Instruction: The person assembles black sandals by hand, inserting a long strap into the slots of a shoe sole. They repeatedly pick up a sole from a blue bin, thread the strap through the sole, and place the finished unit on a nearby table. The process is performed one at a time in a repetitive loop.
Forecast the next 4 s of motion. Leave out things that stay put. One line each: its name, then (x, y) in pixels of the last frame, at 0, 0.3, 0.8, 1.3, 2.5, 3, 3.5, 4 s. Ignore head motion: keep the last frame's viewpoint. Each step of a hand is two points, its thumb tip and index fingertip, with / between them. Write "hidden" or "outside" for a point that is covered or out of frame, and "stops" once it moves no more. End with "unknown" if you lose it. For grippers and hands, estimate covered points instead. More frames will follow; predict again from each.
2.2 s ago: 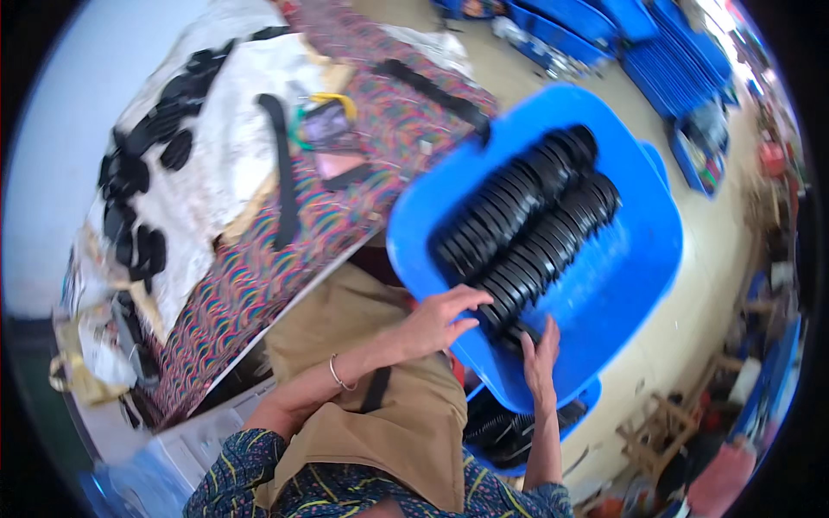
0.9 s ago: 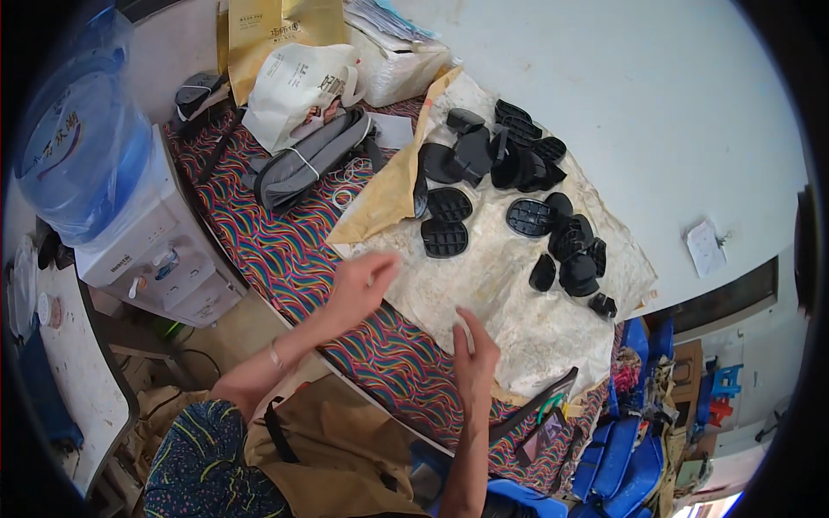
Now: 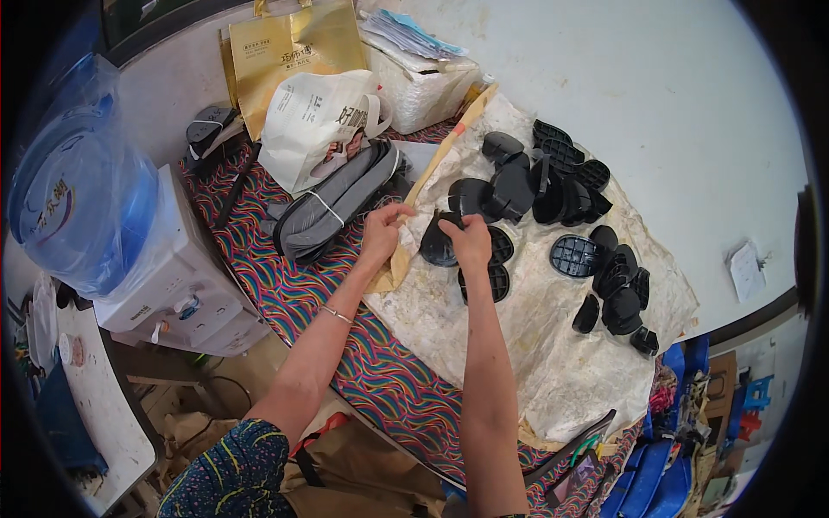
black plastic heel piece: (439, 241) (444, 243) (464, 250) (452, 330) (439, 387) stops
joined pair of black heel pieces: (495, 264) (495, 264) (495, 264) (495, 264) (492, 267) (539, 281) (561, 278) (570, 269)
left hand: (400, 226)/(412, 217) (389, 222)/(400, 207) stops
right hand: (444, 222)/(465, 222) (455, 235)/(464, 231) (479, 253)/(489, 243) (451, 366)/(455, 351) (481, 287)/(498, 266) (551, 296)/(551, 283) (582, 294)/(573, 284) (597, 272)/(588, 263)

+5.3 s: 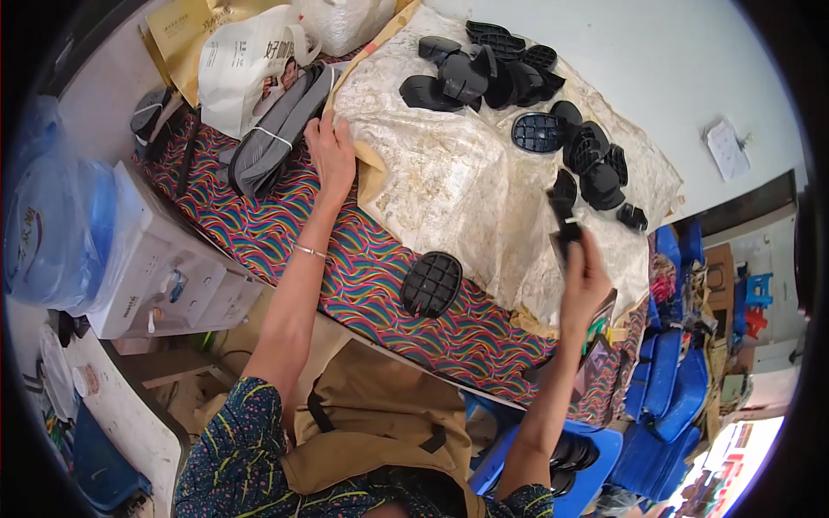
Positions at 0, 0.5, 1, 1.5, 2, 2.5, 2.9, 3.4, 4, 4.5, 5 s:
black plastic heel piece: (431, 284) (445, 293) (403, 327) (377, 283) (398, 303) (419, 307) (414, 312) stops
joined pair of black heel pieces: (565, 214) (520, 238) (524, 249) stops
long black strap: (557, 356) (557, 356) (557, 356) (557, 356) (583, 335) (563, 351) (553, 363) (551, 365) (541, 352) (557, 320) (557, 316)
long black strap: hidden hidden hidden hidden hidden hidden (559, 344) (559, 344) (556, 350) (551, 395) (539, 400)
left hand: (343, 122)/(329, 112) (449, 277)/(458, 248) (393, 311)/(391, 289) (353, 294)/(352, 278) (380, 317)/(381, 299) (446, 332)/(454, 318) (538, 364)/(543, 345) (545, 369)/(547, 355) (531, 361)/(534, 332) (555, 329)/(563, 301) (563, 380)/(567, 373)
right hand: (577, 247)/(583, 231) (500, 281)/(521, 251) (469, 286)/(477, 266) (504, 317)/(507, 304) (544, 362)/(567, 355) (525, 380)/(542, 376) (532, 393)/(540, 384) (530, 403)/(538, 395) (546, 349)/(559, 355) (551, 399)/(553, 390) (525, 409)/(527, 399)

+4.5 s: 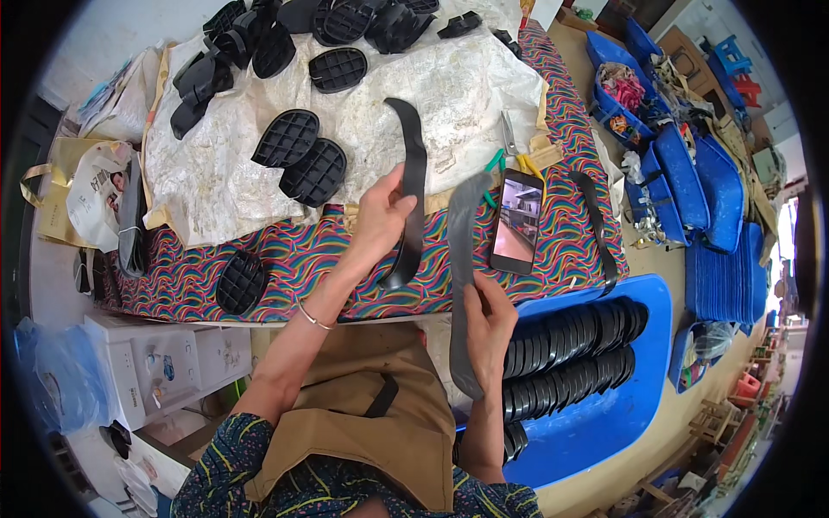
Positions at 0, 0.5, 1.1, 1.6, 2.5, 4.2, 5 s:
long black strap: (461, 285) (421, 304) (390, 283) (387, 273) (384, 274) (370, 296) (374, 305)
smartphone: (517, 221) (517, 221) (520, 216) (557, 227) (566, 237) stops
green and yellow scissors: (512, 158) (512, 158) (512, 158) (512, 158) (508, 156) (437, 314) (497, 203)
left hand: (417, 202)/(411, 167) (426, 263)/(447, 248) (391, 258)/(405, 245) (387, 260)/(399, 243) (386, 263)/(396, 244) (375, 290)/(377, 238) (380, 294)/(386, 246)
right hand: (470, 289)/(469, 275) (429, 319)/(427, 305) (495, 231)/(551, 201) (536, 244)/(591, 220) (503, 174)/(515, 163) (427, 335)/(458, 299) (484, 216)/(515, 191)

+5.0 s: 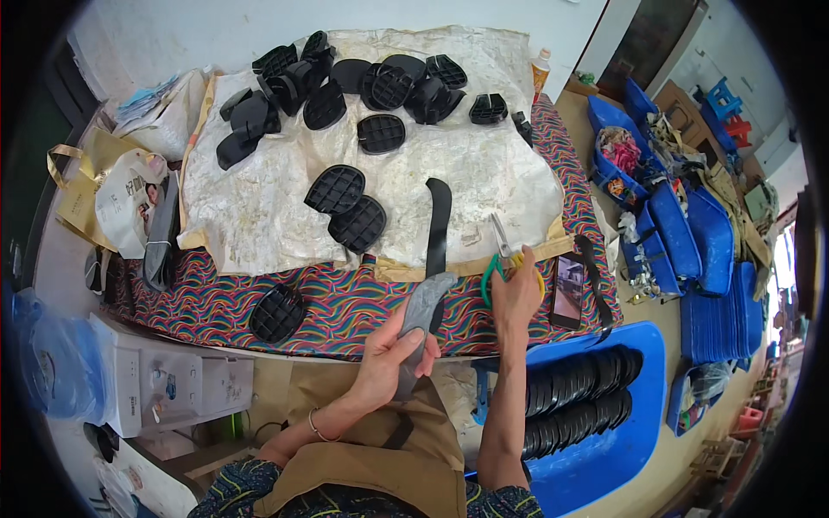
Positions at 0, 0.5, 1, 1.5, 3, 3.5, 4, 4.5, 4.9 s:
long black strap: (412, 339) (405, 323) (417, 334) (438, 376) (445, 380) (429, 386) (385, 357) (263, 329) (266, 346)
clear plastic backing film: hidden hidden hidden hidden hidden (432, 399) (418, 412) (455, 401) (456, 392)
left hand: (418, 330)/(421, 292) (407, 332)/(408, 294) (417, 357)/(428, 328) (441, 389)/(457, 361) (444, 356)/(461, 357) (427, 341)/(437, 343) (368, 294)/(384, 291) (209, 263)/(221, 256) (221, 273)/(236, 260)
right hand: (496, 272)/(522, 251) (425, 303)/(428, 297) (434, 343)/(443, 337) (456, 372)/(464, 368) (455, 377)/(462, 370) (457, 398)/(454, 397) (447, 435)/(452, 433) (454, 432)/(456, 427) (458, 423)/(462, 416)

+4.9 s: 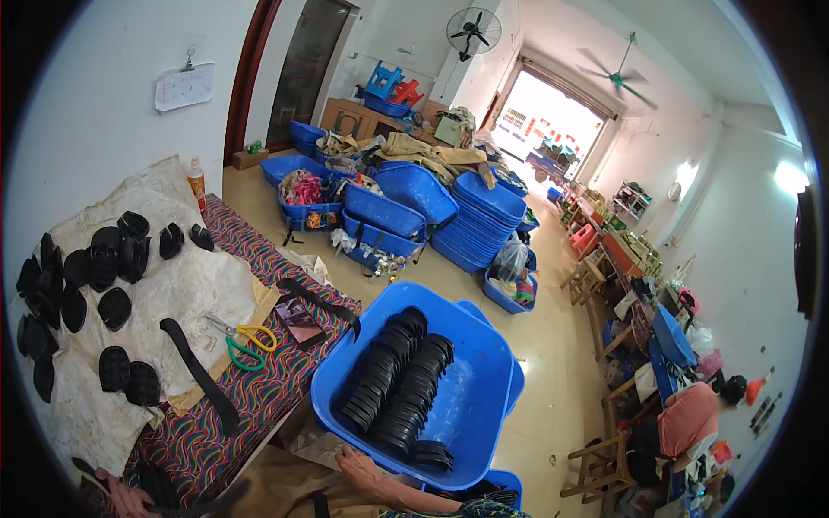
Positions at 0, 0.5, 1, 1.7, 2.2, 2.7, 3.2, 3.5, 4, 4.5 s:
long black strap: (168, 512) (190, 503) (236, 491) (258, 479) (258, 475) (266, 472) stops
clear plastic backing film: (317, 451) (308, 450) (295, 443) hidden hidden hidden hidden hidden hidden hidden
left hand: (100, 474)/(100, 457) (131, 469)/(132, 446) (173, 466)/(185, 448) (206, 444)/(209, 441) (201, 443)/(203, 432) (209, 435)/(212, 426) (206, 437)/(210, 427) (213, 435)/(216, 423) stops
right hand: (346, 467)/(341, 460) (327, 453)/(323, 444) (323, 466)/(314, 450) (281, 490)/(288, 496) (293, 487)/(292, 485) (299, 486)/(302, 485) (295, 489)/(298, 488) (300, 486)/(303, 486) stops

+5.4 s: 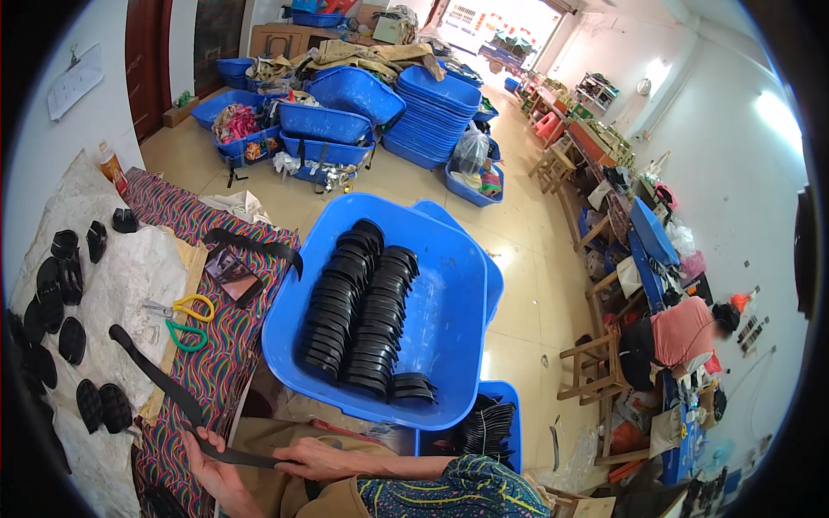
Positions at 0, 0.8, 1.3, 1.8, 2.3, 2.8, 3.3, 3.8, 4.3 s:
black plastic heel piece: (161, 504) (161, 504) (161, 504) (161, 504) (167, 503) (190, 507) (202, 494) (203, 484) (203, 484)
long black strap: (242, 458) (246, 460) (252, 459) (233, 443) (250, 414) (191, 440) (192, 449) (199, 444) (203, 442)
left hand: (187, 436)/(185, 420) (189, 440)/(189, 428) (199, 439)/(200, 427) (193, 464)/(191, 457) (175, 505)/(142, 499) (184, 501)/(164, 488) (193, 488)/(178, 472) (194, 478)/(181, 464) (193, 477)/(181, 461)
right hand: (279, 466)/(281, 463) (285, 466)/(286, 462) (290, 468)/(288, 462) (251, 463)/(255, 470) (256, 426)/(249, 429) (196, 443)/(199, 448) (191, 449)/(190, 450) (204, 450)/(192, 443) (213, 448)/(195, 442)

